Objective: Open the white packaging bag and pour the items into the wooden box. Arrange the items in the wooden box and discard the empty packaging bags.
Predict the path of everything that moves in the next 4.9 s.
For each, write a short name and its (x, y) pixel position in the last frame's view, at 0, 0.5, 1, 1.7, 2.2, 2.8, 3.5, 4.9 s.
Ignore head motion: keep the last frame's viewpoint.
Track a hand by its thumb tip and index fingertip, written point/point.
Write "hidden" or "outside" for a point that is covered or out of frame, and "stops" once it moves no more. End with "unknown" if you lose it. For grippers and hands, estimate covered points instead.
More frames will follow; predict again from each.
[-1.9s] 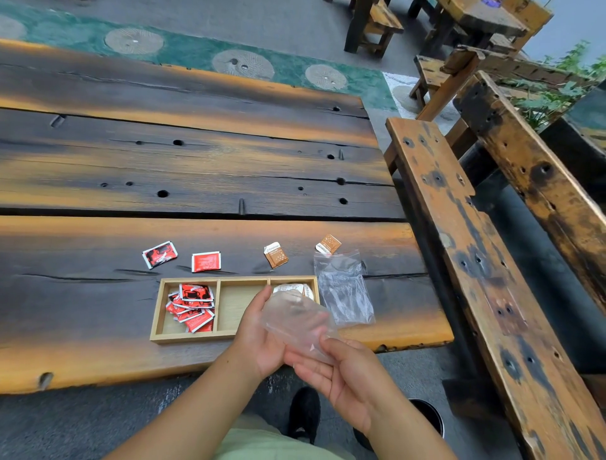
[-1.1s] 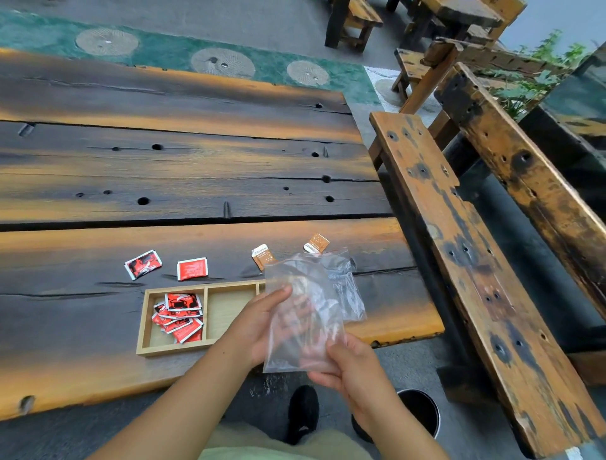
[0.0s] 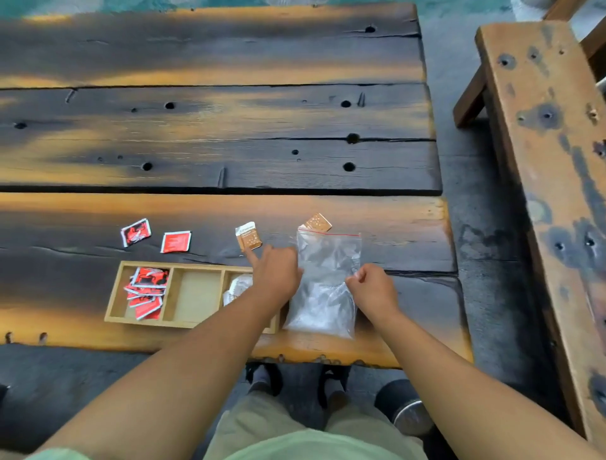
clear plastic zip bag: (325, 283) (325, 280) (380, 284) (379, 288) stops
clear plastic zip bag: (324, 292) (323, 284) (380, 285) stops
pile of white and brown sachets: (238, 288) (238, 288) (238, 288) (238, 288) (238, 288) (239, 300) (243, 298) (253, 299)
left hand: (298, 266)/(292, 268) (288, 266)/(293, 268) (348, 275)/(349, 274) (345, 279)/(341, 274) (338, 282)/(332, 276) (222, 304)/(219, 288) (229, 314)/(238, 287) (244, 291)/(245, 269)
right hand: (352, 278)/(358, 284) (346, 274)/(347, 276) (400, 286)/(402, 280) (402, 281)/(409, 284) (398, 278)/(410, 277) (241, 314)/(250, 285) (250, 307)/(247, 298) (260, 292)/(262, 282)

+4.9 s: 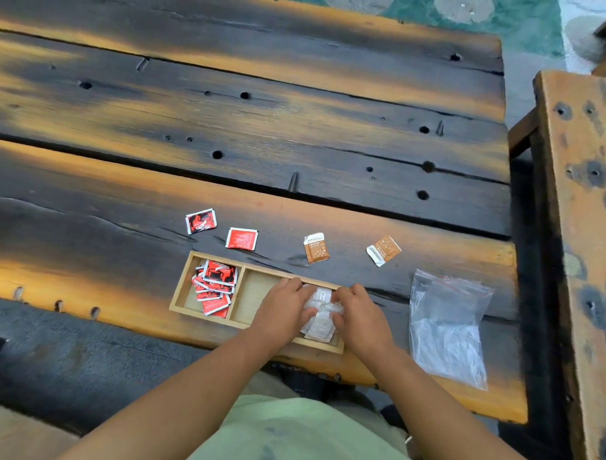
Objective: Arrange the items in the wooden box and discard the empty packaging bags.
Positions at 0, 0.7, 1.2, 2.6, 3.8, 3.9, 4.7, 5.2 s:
red and black sachet: (201, 221) (201, 221) (201, 221) (201, 221) (199, 247) (199, 263) (203, 287) (198, 284)
red sachet with white edges: (241, 239) (241, 239) (241, 239) (241, 239) (229, 258) (227, 275) (221, 290) hidden
left hand: (317, 305)/(316, 282) (215, 302)/(222, 274) (202, 321)/(213, 295) (202, 247)/(209, 237) (196, 248)/(197, 248) (196, 263)/(192, 264) (199, 281)/(180, 276) (277, 254)/(273, 244)
right hand: (333, 310)/(333, 299) (225, 293)/(220, 272) (219, 313)/(210, 285) (224, 253)/(228, 245) (234, 263)/(233, 264) (234, 278)/(237, 281) (225, 288)/(238, 302) (304, 262)/(309, 274)

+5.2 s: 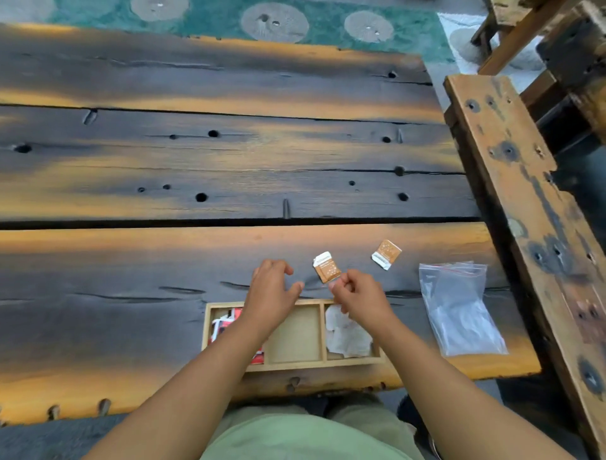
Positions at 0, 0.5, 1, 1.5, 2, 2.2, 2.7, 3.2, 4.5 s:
clear plastic zip bag: (459, 308) (459, 308) (459, 308) (459, 308) (459, 308) (459, 308) (459, 308) (459, 308) (493, 331)
clear plastic zip bag: (460, 308) (460, 308) (460, 308) (460, 308) (460, 308) (460, 308) (460, 308) (460, 308) (494, 331)
brown and white sachet: (327, 267) (332, 271) (329, 275) (330, 286) (342, 327) (342, 327) (340, 323) stops
brown and white sachet: (386, 254) (383, 255) (382, 260) (377, 290) (368, 331) (366, 327) (365, 326) hidden (388, 321)
left hand: (301, 283)/(292, 274) (331, 262)/(335, 254) (327, 262)/(328, 256) (325, 285)/(325, 286) (337, 322)/(334, 323) (338, 322)/(333, 318) (340, 317)/(325, 310) (421, 307)/(409, 311) (478, 317)/(476, 314)
right hand: (331, 284)/(340, 294) (389, 257)/(387, 254) (391, 249)/(383, 244) (384, 295)/(384, 297) (368, 333)/(378, 343) (365, 326)/(378, 334) (366, 325)/(386, 331) (446, 315)/(448, 319) (516, 326)/(504, 337)

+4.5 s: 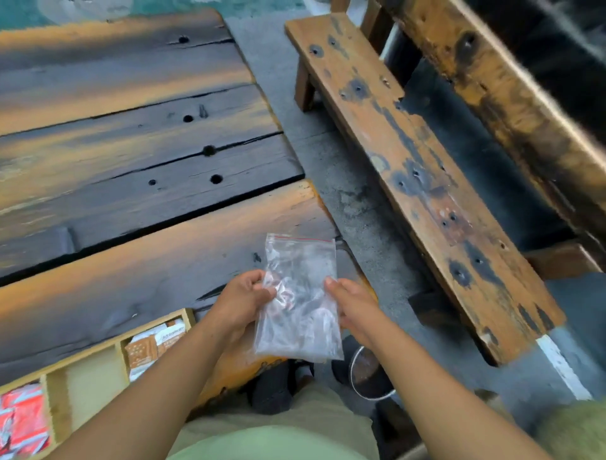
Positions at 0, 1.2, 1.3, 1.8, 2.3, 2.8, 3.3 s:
clear plastic zip bag: (300, 297) (443, 416) (435, 403) (394, 366) (383, 366) (388, 366) (392, 367)
clear plastic zip bag: (300, 297) (447, 416) (438, 403) (396, 366) (385, 365) (391, 366) (395, 367)
left hand: (279, 291)/(282, 286) (422, 384)/(430, 387) (418, 373)/(422, 376) (383, 346)/(382, 347) (372, 345)/(374, 350) (375, 348)/(379, 349) (381, 359)/(381, 356)
right hand: (324, 281)/(321, 294) (448, 433)/(455, 444) (443, 422)/(445, 430) (402, 386)/(402, 391) (391, 382)/(387, 385) (393, 389)/(392, 387) (385, 388)/(386, 385)

